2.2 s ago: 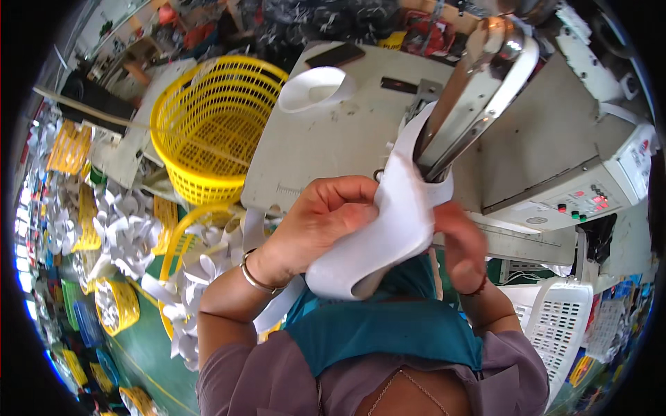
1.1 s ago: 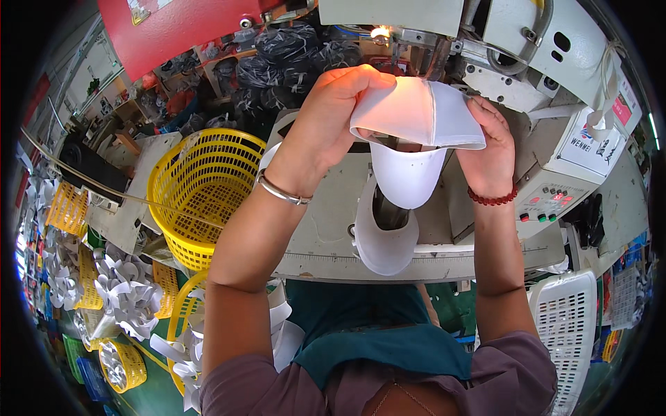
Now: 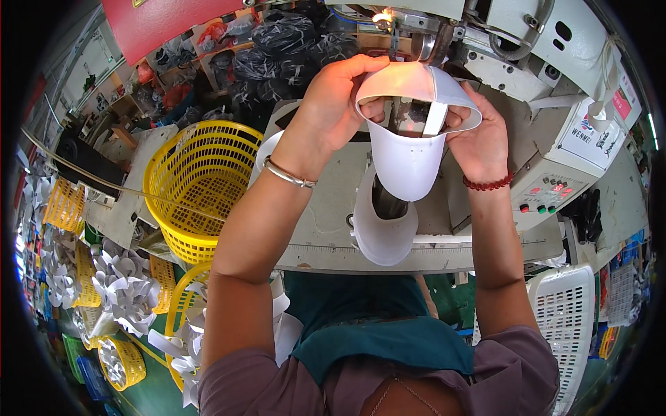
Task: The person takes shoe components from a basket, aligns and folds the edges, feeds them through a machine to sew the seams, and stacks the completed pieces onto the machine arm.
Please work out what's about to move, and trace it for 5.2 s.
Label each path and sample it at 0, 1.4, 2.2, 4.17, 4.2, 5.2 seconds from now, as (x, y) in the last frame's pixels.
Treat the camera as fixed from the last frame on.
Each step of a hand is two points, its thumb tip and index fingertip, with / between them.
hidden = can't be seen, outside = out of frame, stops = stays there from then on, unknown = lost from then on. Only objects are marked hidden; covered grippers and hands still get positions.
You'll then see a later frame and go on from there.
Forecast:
white shoe upper: (414, 125) (384, 210) stops
left hand: (378, 54)/(383, 77) (278, 254)/(280, 244) (292, 319)/(288, 315) (288, 326)/(277, 325) (288, 325)/(277, 324) (272, 319)/(271, 313)
right hand: (470, 86)/(455, 82) (438, 190)/(433, 184) (301, 316)/(279, 304) (300, 315)/(303, 312) (299, 313)/(303, 312) (301, 296)/(299, 302)

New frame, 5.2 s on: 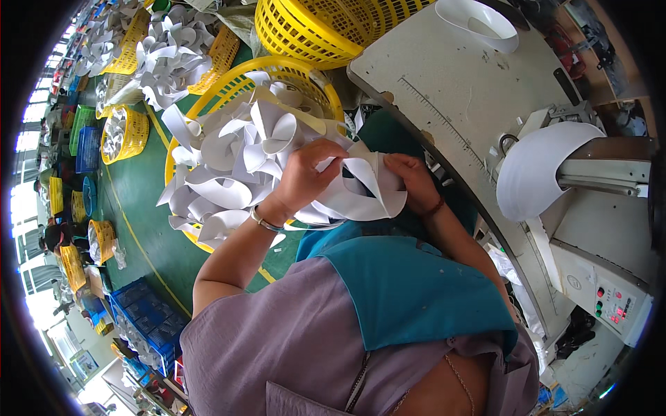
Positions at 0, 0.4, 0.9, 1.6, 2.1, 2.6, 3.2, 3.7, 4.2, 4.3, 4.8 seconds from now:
white shoe upper: (369, 187) (385, 160) (388, 175) (454, 215) (509, 214) (630, 164) (628, 153) (623, 151) (624, 155) (623, 154) (596, 153)
left hand: (338, 163)/(343, 156) (304, 174)/(309, 168) (352, 172)/(356, 162) (339, 178)/(346, 164) (564, 212)/(551, 215) unknown
right hand: (386, 160)/(376, 164) (422, 157)/(411, 155) (418, 184)/(407, 189) (503, 214)/(485, 202) (566, 224)/(552, 216) unknown

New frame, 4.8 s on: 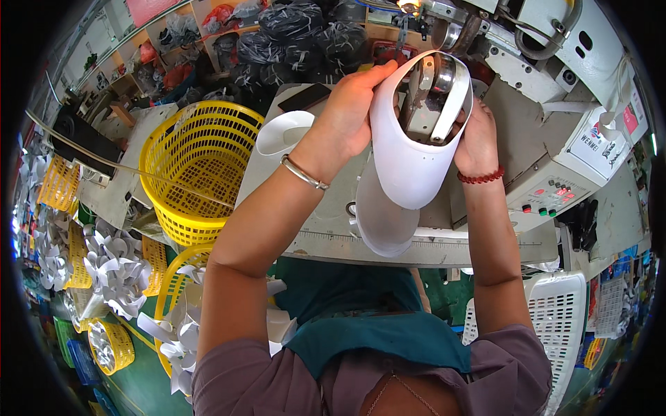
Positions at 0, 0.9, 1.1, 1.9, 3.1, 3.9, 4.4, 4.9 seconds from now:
white shoe upper: (416, 140) (369, 200) (390, 216) stops
white shoe upper: hidden hidden (260, 294) (278, 277) (332, 283) (406, 210) (429, 109) (427, 109)
white shoe upper: hidden hidden (268, 331) (268, 331) (279, 331) (283, 303) stops
left hand: (391, 63)/(402, 78) (361, 176)/(362, 171) (263, 238)/(263, 232) (281, 283)/(282, 277) (246, 302)/(246, 295) (384, 187)/(396, 191) (408, 55)/(418, 62) (403, 47)/(415, 56)
right hand: (467, 87)/(450, 85) (424, 149)/(424, 140) (430, 178)/(427, 172) (350, 286)/(347, 279) (347, 286)/(343, 283) (455, 200)/(431, 194) (500, 83)/(484, 95) (489, 79)/(479, 84)

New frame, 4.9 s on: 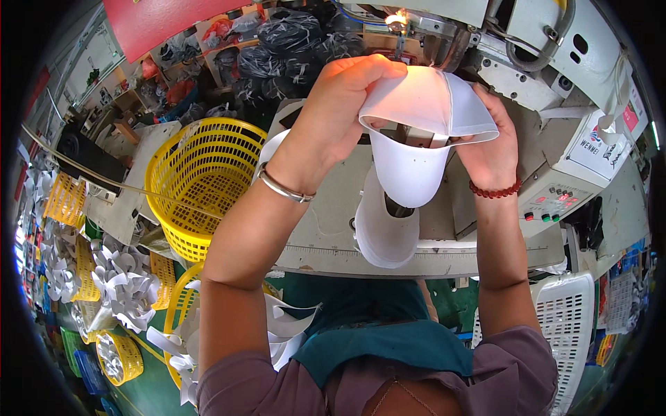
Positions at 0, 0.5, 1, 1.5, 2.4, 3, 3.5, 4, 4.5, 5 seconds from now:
white shoe upper: (421, 127) (421, 130) (423, 134) (416, 156) (383, 209) stops
white shoe upper: (289, 317) (289, 317) (289, 317) (289, 317) (289, 317) (284, 315) (313, 297) (308, 295) (313, 288) (292, 280)
white shoe upper: hidden hidden hidden hidden hidden hidden (288, 314) (292, 323) (313, 318) (295, 315)
left hand: (394, 64)/(407, 73) (390, 55)/(392, 76) (390, 57)/(390, 78) (382, 73)/(389, 89) (303, 249)/(304, 251) (262, 300)/(264, 298) (276, 316)/(265, 305) (258, 317)/(260, 315) (288, 318)/(285, 320) (270, 326)/(266, 328)
right hand: (483, 89)/(474, 95) (479, 91)/(469, 90) (478, 92)/(460, 84) (465, 100)/(449, 101) (445, 209)/(440, 200) (323, 319)/(324, 312) (320, 292)/(327, 298) (328, 290)/(341, 293) (325, 267)/(339, 280) (312, 261)/(327, 273)

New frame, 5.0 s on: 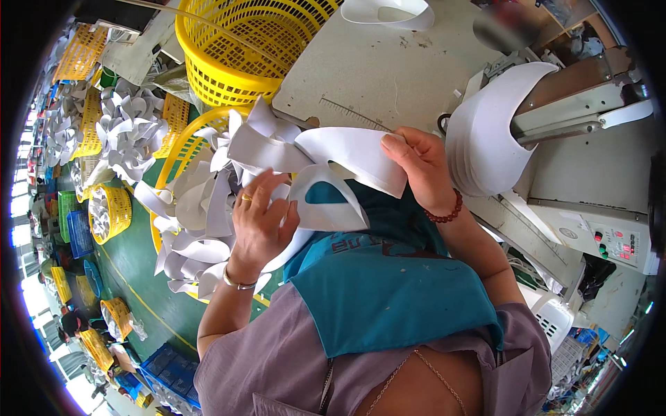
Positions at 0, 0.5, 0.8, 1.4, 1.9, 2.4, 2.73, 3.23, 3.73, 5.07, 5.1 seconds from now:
white shoe upper: (354, 156) (405, 176) (398, 191) (503, 246) (596, 145) (612, 95) (602, 86) (599, 86) (596, 89) (486, 126) (486, 126)
white shoe upper: (325, 200) (300, 173) (323, 181) (339, 185) (356, 188) stops
left hand: (289, 205)/(283, 207) (277, 177)/(273, 170) (297, 181)/(289, 162) (527, 230)/(523, 220) (625, 93)/(613, 106) unknown
right hand: (387, 141)/(397, 165) (443, 182)/(450, 195) (422, 213)/(442, 214) (557, 264)/(516, 223) (620, 171)/(608, 145) unknown

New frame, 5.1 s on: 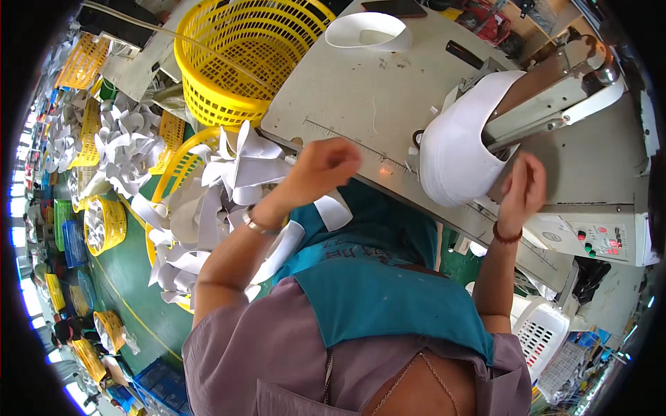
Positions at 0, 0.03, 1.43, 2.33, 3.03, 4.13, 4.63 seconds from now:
white shoe upper: (332, 209) (332, 209) (335, 203) (512, 179) (593, 96) (575, 93) (564, 98)
left hand: (362, 159)/(362, 159) (343, 165)/(343, 164) (289, 182)/(286, 168) (508, 157)/(491, 161) (590, 34)/(591, 47) (569, 7)/(574, 27) (561, 10)/(562, 26)
right hand: (519, 163)/(518, 153) (518, 175)/(518, 166) (342, 227)/(347, 215) (514, 171)/(504, 161) (625, 109)/(613, 95) (614, 85)/(606, 78) (611, 85)/(603, 83)

